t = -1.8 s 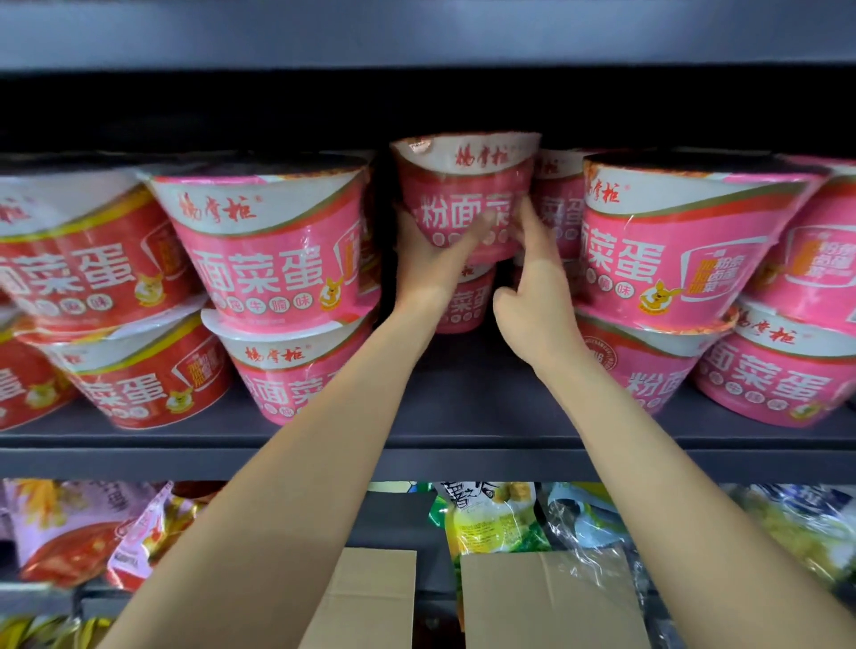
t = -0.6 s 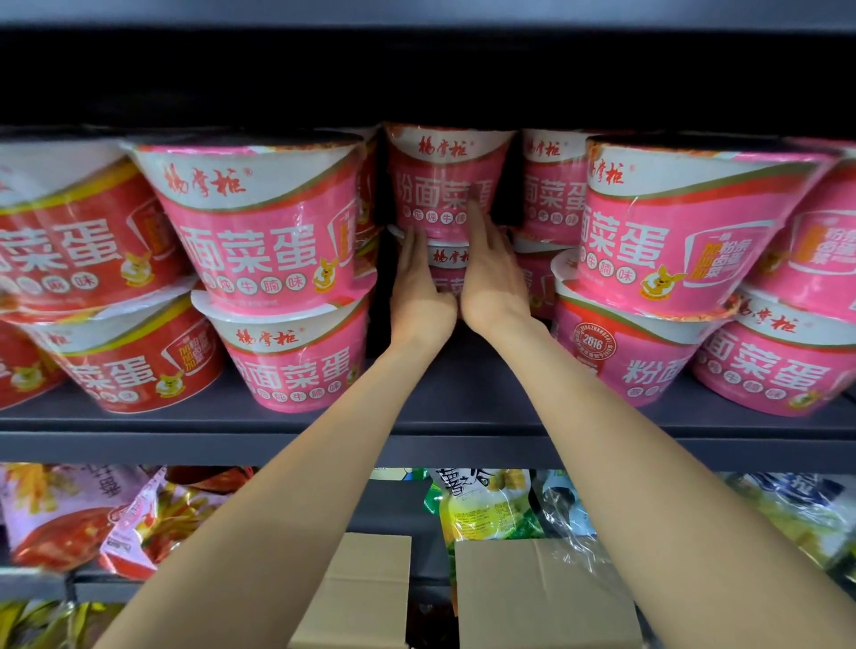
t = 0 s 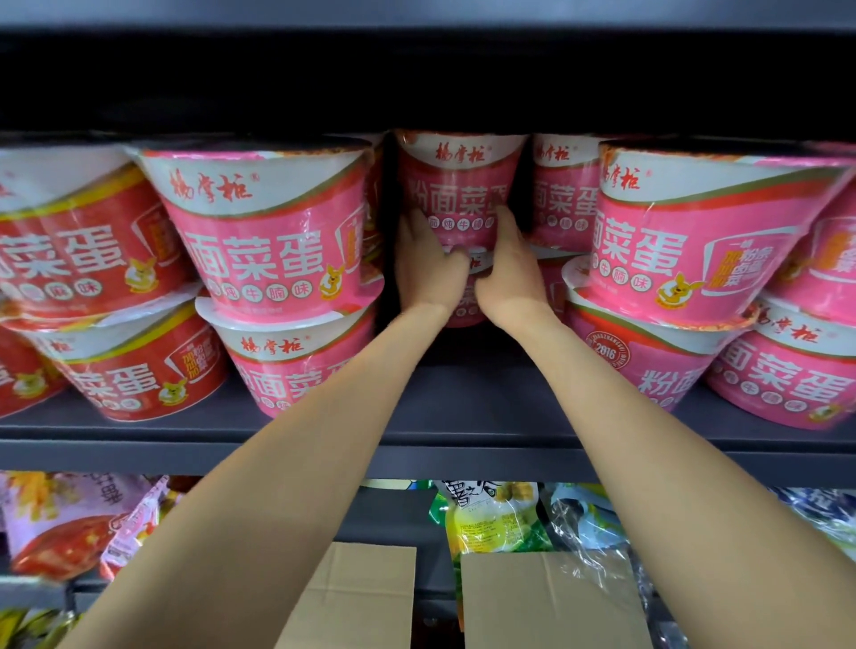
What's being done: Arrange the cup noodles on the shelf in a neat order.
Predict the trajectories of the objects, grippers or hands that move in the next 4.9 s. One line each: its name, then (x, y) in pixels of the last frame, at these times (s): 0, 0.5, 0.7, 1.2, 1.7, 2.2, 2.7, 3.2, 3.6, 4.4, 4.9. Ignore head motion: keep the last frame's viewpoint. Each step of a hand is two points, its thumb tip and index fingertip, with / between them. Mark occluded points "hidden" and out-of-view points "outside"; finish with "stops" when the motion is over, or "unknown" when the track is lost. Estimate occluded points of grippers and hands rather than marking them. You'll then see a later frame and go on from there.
pink cup noodle bowl: (701, 234) (701, 234) (701, 234) (642, 235) (486, 231) (482, 229) (479, 232) (477, 230) (524, 222) (487, 233) (473, 228)
pink cup noodle bowl: (642, 356) (642, 356) (642, 356) (611, 380) (484, 374) (471, 371) (473, 384) (467, 380) (487, 370) (480, 372) (480, 372)
left hand: (455, 245)/(423, 205) (475, 308)/(456, 253) (587, 332)/(538, 268) (627, 384)/(548, 283) (448, 364)/(408, 278) (452, 359)/(393, 285) (442, 402)/(402, 312) (417, 331)/(374, 247) (474, 377)/(457, 260) (469, 313)/(407, 216) (481, 345)/(453, 304)
right hand: (481, 267)/(494, 198) (534, 311)/(514, 249) (753, 362)/(750, 317) (644, 385)/(695, 283) (533, 346)/(548, 276) (524, 322)/(549, 260) (521, 401)/(520, 305) (516, 314)/(586, 242) (496, 253)/(589, 197) (513, 258)/(579, 186) (581, 290)/(598, 238)

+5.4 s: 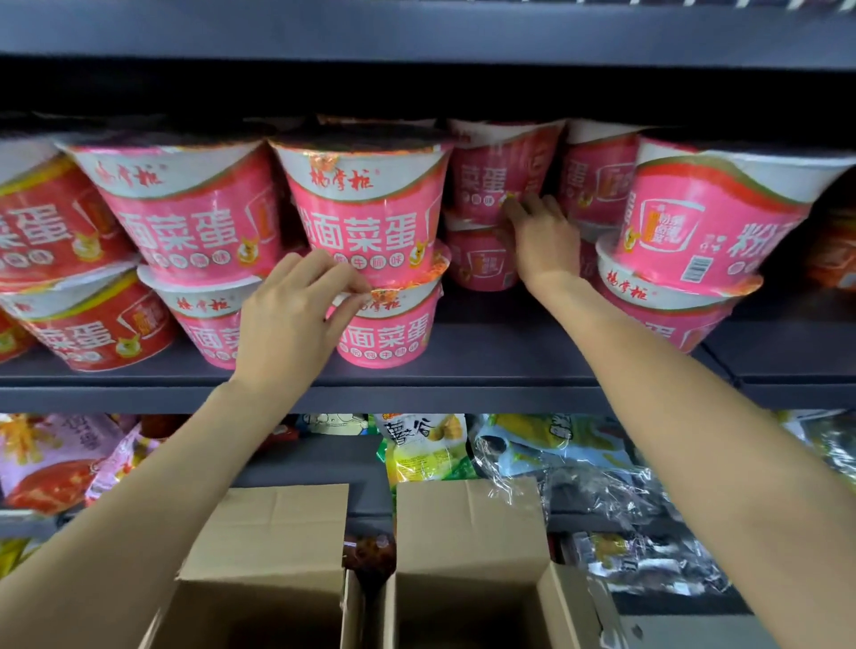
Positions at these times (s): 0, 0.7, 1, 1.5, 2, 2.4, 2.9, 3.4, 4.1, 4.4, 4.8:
left hand: (363, 289)/(352, 290) (364, 289)/(352, 292) (363, 289)/(350, 293) (362, 293)/(352, 292) (361, 291)/(349, 291) (362, 291)/(353, 292) (363, 291)/(352, 294) (364, 291)/(353, 294) (362, 290)/(352, 292) (359, 288)/(349, 290) (402, 334)/(407, 299)
right hand: (505, 234)/(513, 214) (511, 238)/(500, 212) (526, 251)/(521, 222) (513, 225)/(510, 213) (504, 218)/(528, 185) (503, 179)/(530, 116) (462, 191)/(561, 160) (461, 201)/(564, 166) (485, 281)/(501, 218) (499, 272)/(497, 218) (591, 315)/(580, 284)

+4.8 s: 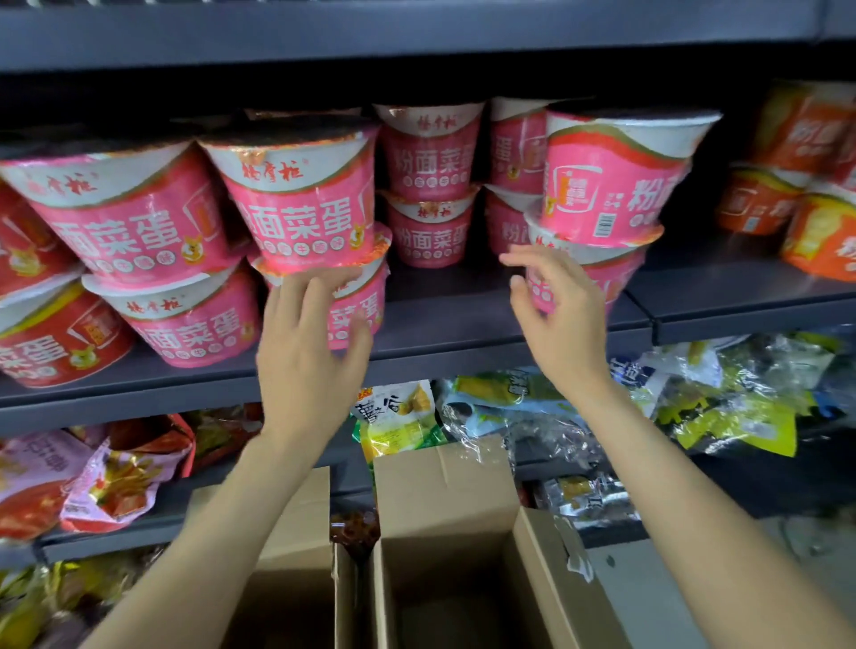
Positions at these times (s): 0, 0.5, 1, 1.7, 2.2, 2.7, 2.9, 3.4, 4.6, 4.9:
pink cup noodle bowl: (618, 178) (616, 175) (486, 182) (475, 182) (475, 182) (472, 183) (474, 185) (471, 184) stops
pink cup noodle bowl: (595, 270) (581, 279) (475, 293) (473, 292) (472, 291) (472, 291) (472, 291) (472, 291) (474, 290) (486, 285)
pink cup noodle bowl: (508, 222) (508, 222) (508, 222) (508, 222) (508, 222) (508, 222) (508, 222) (508, 222) (508, 222) (537, 226)
left hand: (351, 311)/(352, 278) (569, 259)/(527, 202) (434, 323)/(447, 248) (461, 270)/(443, 256) (465, 234)/(396, 169) (449, 257)/(397, 183) (453, 254)/(414, 173) (461, 264)/(418, 185) (439, 281)/(420, 234) (461, 264)/(449, 256)
right hand: (520, 276)/(508, 250) (614, 269)/(641, 210) (495, 263)/(518, 204) (497, 247)/(504, 206) (527, 205)/(555, 153) (474, 216)/(519, 154) (485, 215)/(518, 161) (485, 229)/(517, 163) (504, 260)/(513, 206) (571, 227)/(570, 208)

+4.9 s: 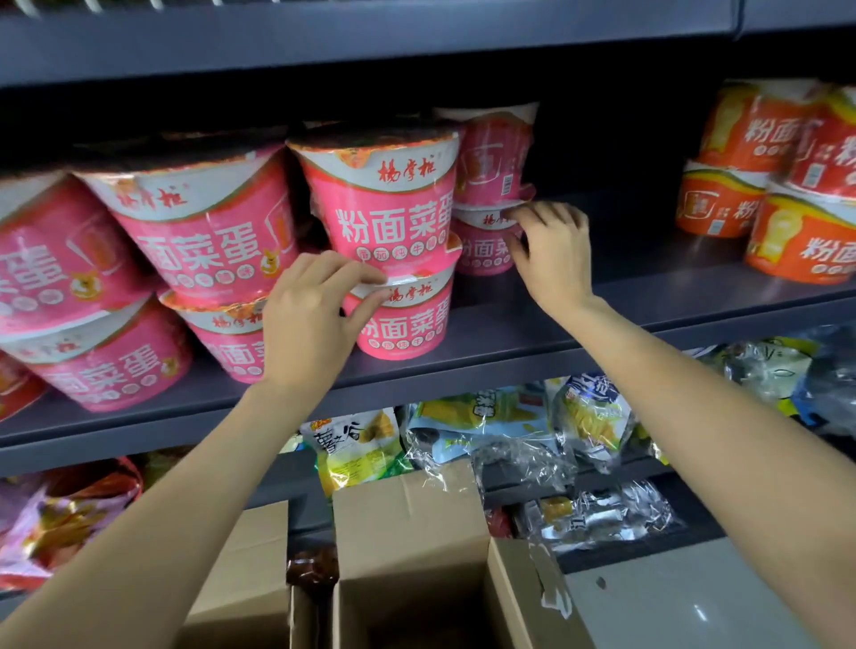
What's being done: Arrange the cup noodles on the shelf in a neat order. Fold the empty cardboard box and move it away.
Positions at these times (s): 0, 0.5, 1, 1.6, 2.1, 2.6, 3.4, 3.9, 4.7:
pink cup noodle bowl: (492, 153) (500, 162) (568, 181) (579, 178) (590, 176) (572, 175) (568, 177) (558, 178) (567, 194)
pink cup noodle bowl: (487, 238) (496, 252) (544, 293) (544, 293) (544, 293) (544, 293) (530, 294) (518, 288) (521, 269)
left hand: (385, 287)/(373, 278) (383, 282)/(371, 282) (484, 301)/(484, 265) (530, 254)/(514, 204) (533, 186)/(484, 169) (565, 227)/(492, 175) (523, 271)/(488, 203) (508, 301)/(492, 230) (211, 605)/(225, 548)
right hand: (517, 239)/(515, 219) (516, 223)/(515, 222) (569, 252)/(567, 248) (606, 233)/(615, 181) (611, 278)/(621, 197) (578, 247)/(599, 173) (564, 246)/(596, 198) (541, 246)/(560, 215) (415, 590)/(409, 533)

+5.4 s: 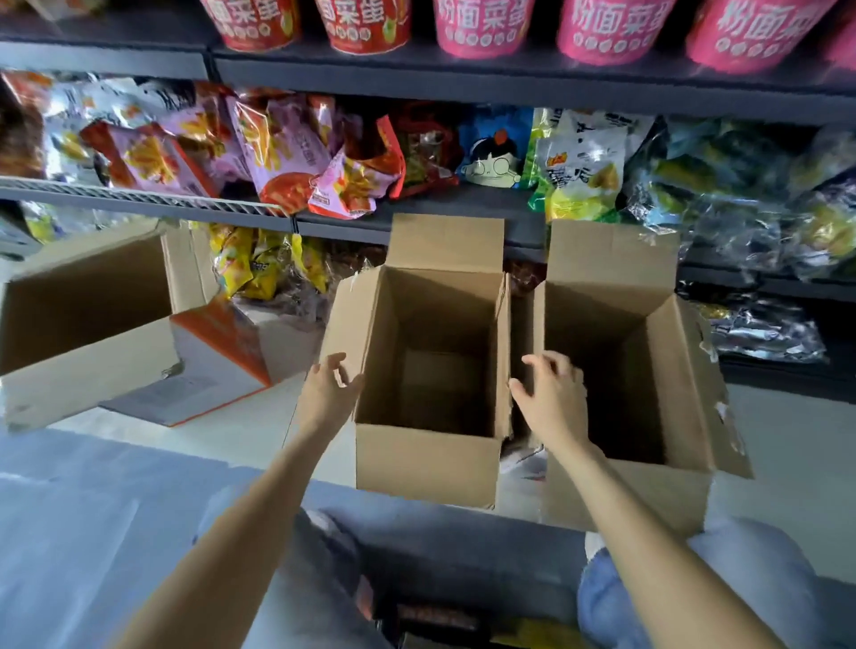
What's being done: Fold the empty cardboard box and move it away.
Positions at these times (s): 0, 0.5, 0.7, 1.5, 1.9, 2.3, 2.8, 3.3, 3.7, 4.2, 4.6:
cardboard box with red print: (428, 359) (450, 350) (458, 345) (320, 375) (216, 341) (81, 253) outside outside outside outside outside
cardboard box with orange-white print: (120, 321) (120, 321) (120, 321) (29, 389) outside outside outside outside outside outside outside
left hand: (360, 372)/(343, 354) (341, 383)/(346, 367) (213, 344)/(221, 321) (48, 412)/(52, 418) outside outside outside outside outside outside outside
right hand: (513, 375)/(525, 356) (362, 348)/(390, 336) (350, 360)/(381, 351) (221, 409)/(240, 386) (92, 395)/(114, 366) outside outside outside outside outside outside

